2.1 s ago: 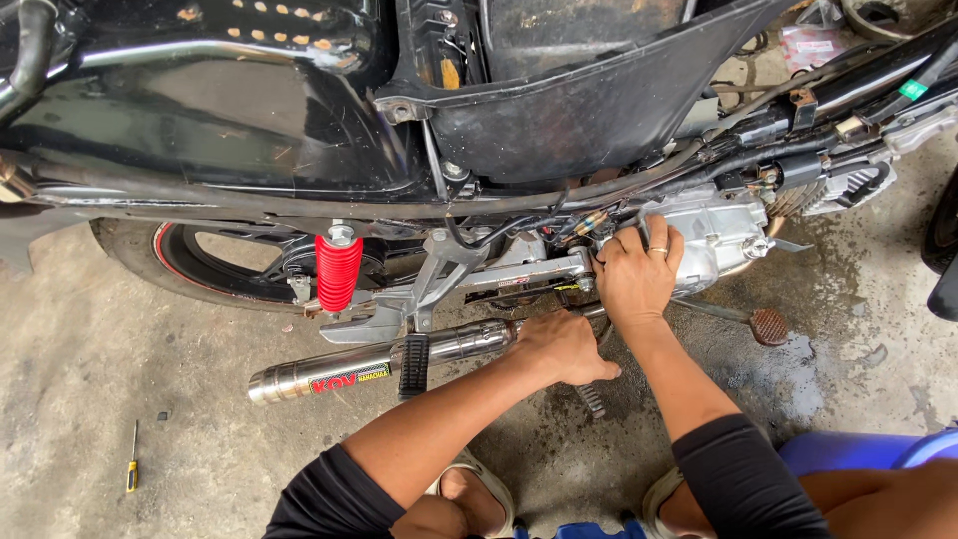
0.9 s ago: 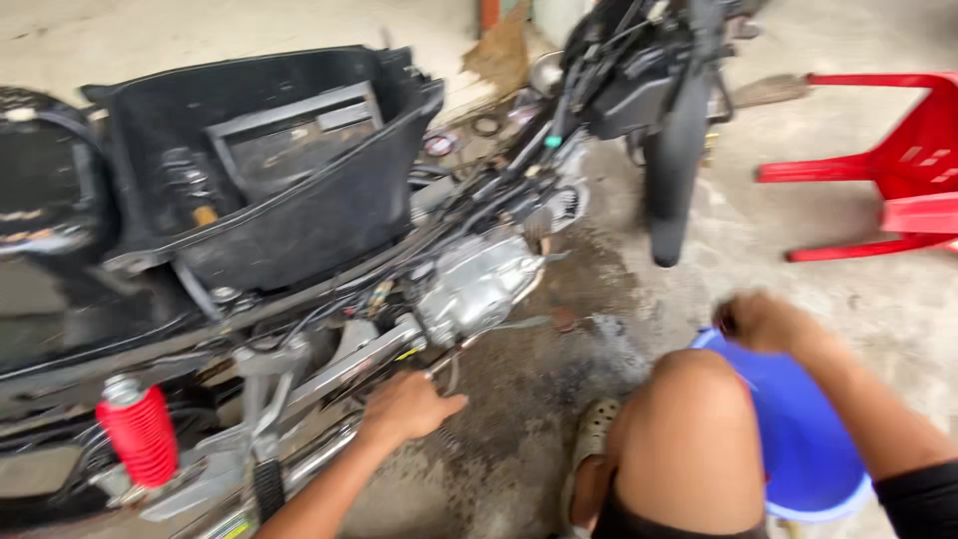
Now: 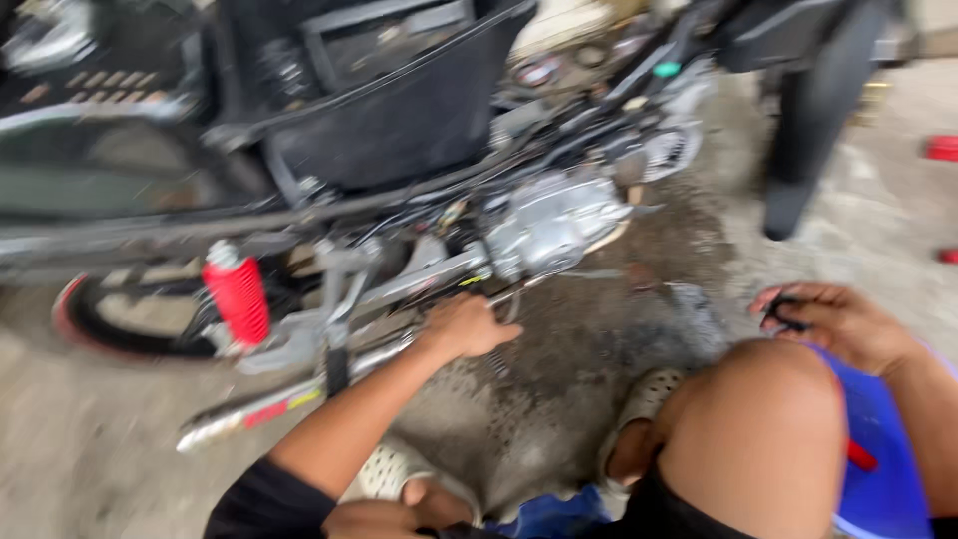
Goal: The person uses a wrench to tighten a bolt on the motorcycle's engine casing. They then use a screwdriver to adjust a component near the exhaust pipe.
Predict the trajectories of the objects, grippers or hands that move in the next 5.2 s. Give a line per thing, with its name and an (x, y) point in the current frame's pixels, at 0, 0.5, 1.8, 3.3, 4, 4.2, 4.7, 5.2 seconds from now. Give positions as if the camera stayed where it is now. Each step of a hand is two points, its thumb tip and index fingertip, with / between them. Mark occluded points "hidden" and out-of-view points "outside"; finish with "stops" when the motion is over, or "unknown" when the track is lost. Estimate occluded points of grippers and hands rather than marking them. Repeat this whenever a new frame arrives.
small dark scrubbing pad: (781, 313) (558, 226) hidden hidden (511, 246) (514, 250) stops
left hand: (524, 329)/(486, 327) (533, 320)/(492, 339) (529, 315)/(495, 331) stops
right hand: (780, 315)/(759, 309) (561, 241)/(531, 214) (538, 275)/(526, 255) (523, 251)/(521, 253) (550, 268)/(528, 271) (560, 281)/(529, 280) (551, 281)/(540, 282) (547, 279)/(546, 274)

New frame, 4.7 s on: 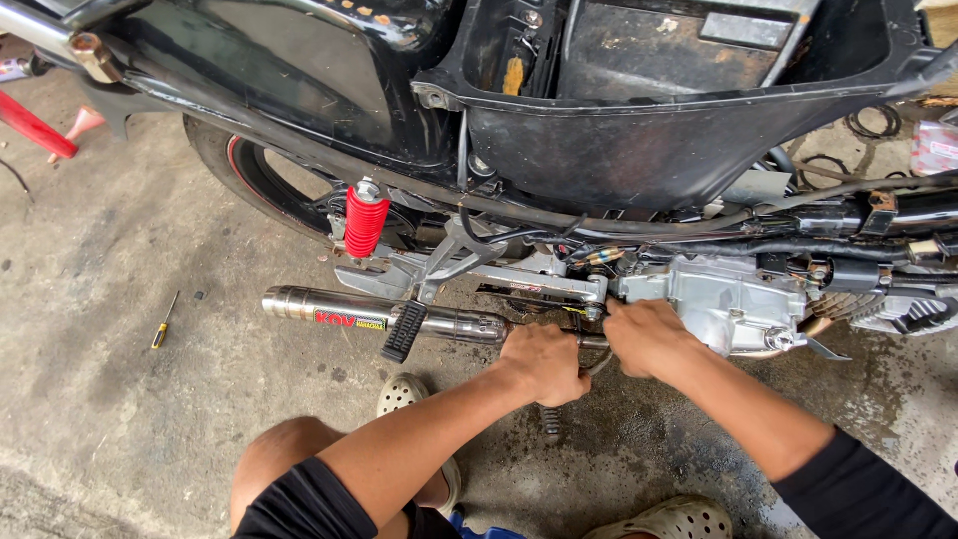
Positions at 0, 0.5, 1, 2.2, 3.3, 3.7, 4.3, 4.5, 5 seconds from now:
right hand: (638, 357)/(627, 349) (636, 352)/(639, 343) (643, 328)/(641, 336) (631, 336)/(634, 342) (638, 330)/(623, 334) (657, 323)/(611, 299) (635, 331)/(635, 328) (638, 365)/(630, 331) (612, 361)/(621, 308)

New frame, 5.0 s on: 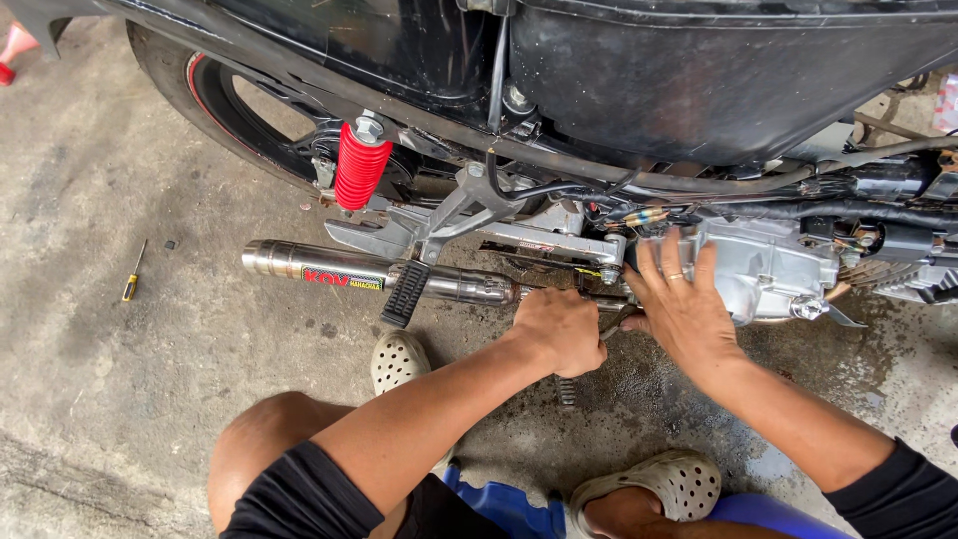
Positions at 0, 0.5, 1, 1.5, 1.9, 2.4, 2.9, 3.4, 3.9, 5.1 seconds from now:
right hand: (626, 327)/(638, 272) (613, 338)/(639, 278) (611, 346)/(641, 283) (604, 327)/(633, 280) (617, 325)/(640, 276) (609, 325)/(641, 274) (622, 328)/(640, 275) (621, 324)/(641, 271) (624, 338)/(645, 278) (610, 321)/(639, 276)

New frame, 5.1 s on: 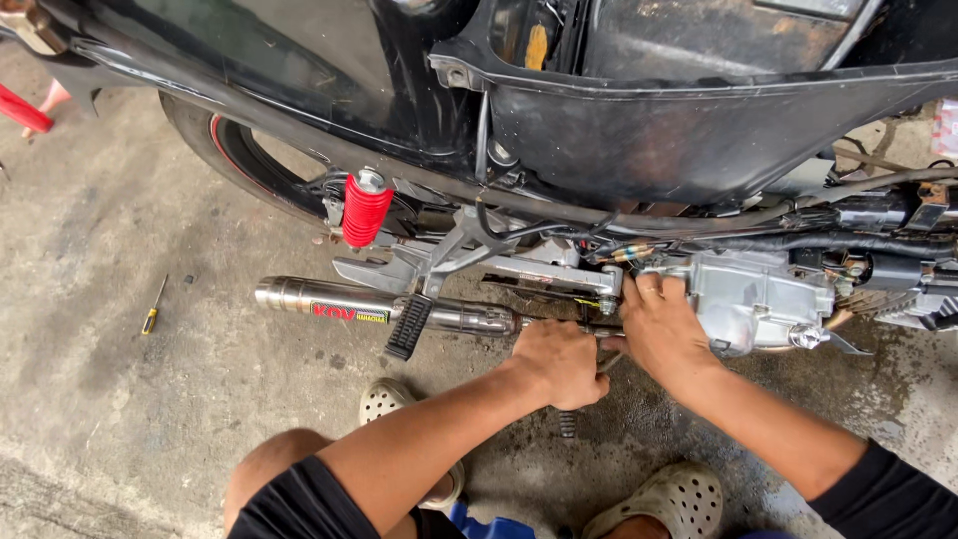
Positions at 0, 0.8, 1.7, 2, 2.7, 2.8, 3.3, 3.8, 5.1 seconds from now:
right hand: (611, 348)/(637, 303) (627, 344)/(634, 299) (623, 361)/(633, 310) (633, 383)/(636, 311) (664, 340)/(631, 315) (663, 343)/(634, 306) (662, 323)/(632, 281) (663, 344)/(638, 296) (635, 367)/(633, 286)

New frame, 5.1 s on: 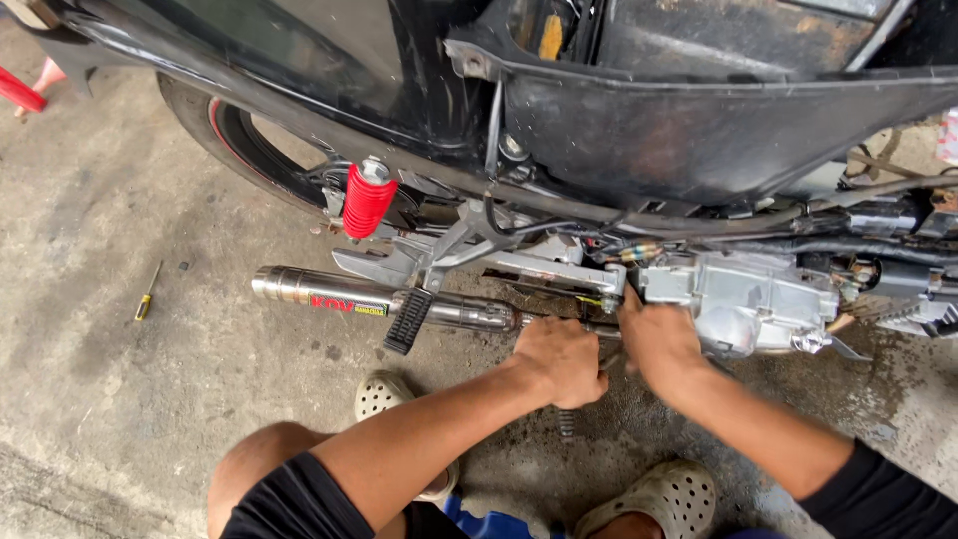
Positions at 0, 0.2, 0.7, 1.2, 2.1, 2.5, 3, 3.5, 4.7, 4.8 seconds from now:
small dark scrubbing pad: hidden hidden hidden hidden hidden (661, 321) (640, 282) stops
right hand: (633, 370)/(633, 288) (642, 389)/(635, 314) (645, 343)/(628, 316) (653, 375)/(635, 355) (642, 354)/(625, 303) (660, 338)/(652, 305) (654, 313)/(638, 302) (661, 331)/(635, 305) (635, 359)/(649, 314) (637, 365)/(651, 320)

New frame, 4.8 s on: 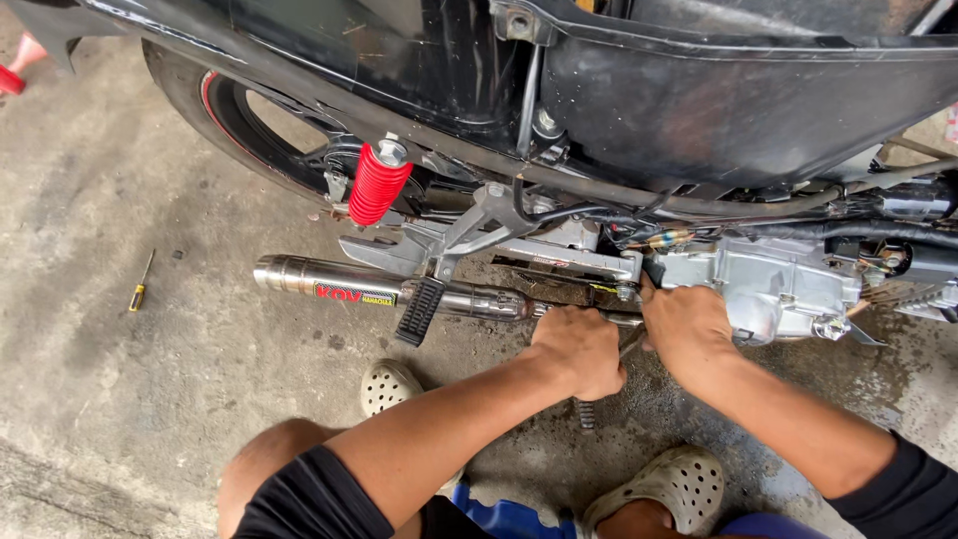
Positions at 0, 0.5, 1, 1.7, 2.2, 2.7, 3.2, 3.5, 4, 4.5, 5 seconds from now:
right hand: (649, 352)/(664, 306) (643, 336)/(667, 288) (633, 353)/(651, 297) (653, 357)/(648, 284) (660, 374)/(648, 298) (676, 328)/(643, 298) (690, 327)/(654, 302) (694, 329)/(655, 307) (682, 328)/(647, 301) (667, 332)/(643, 299) (694, 326)/(651, 302)

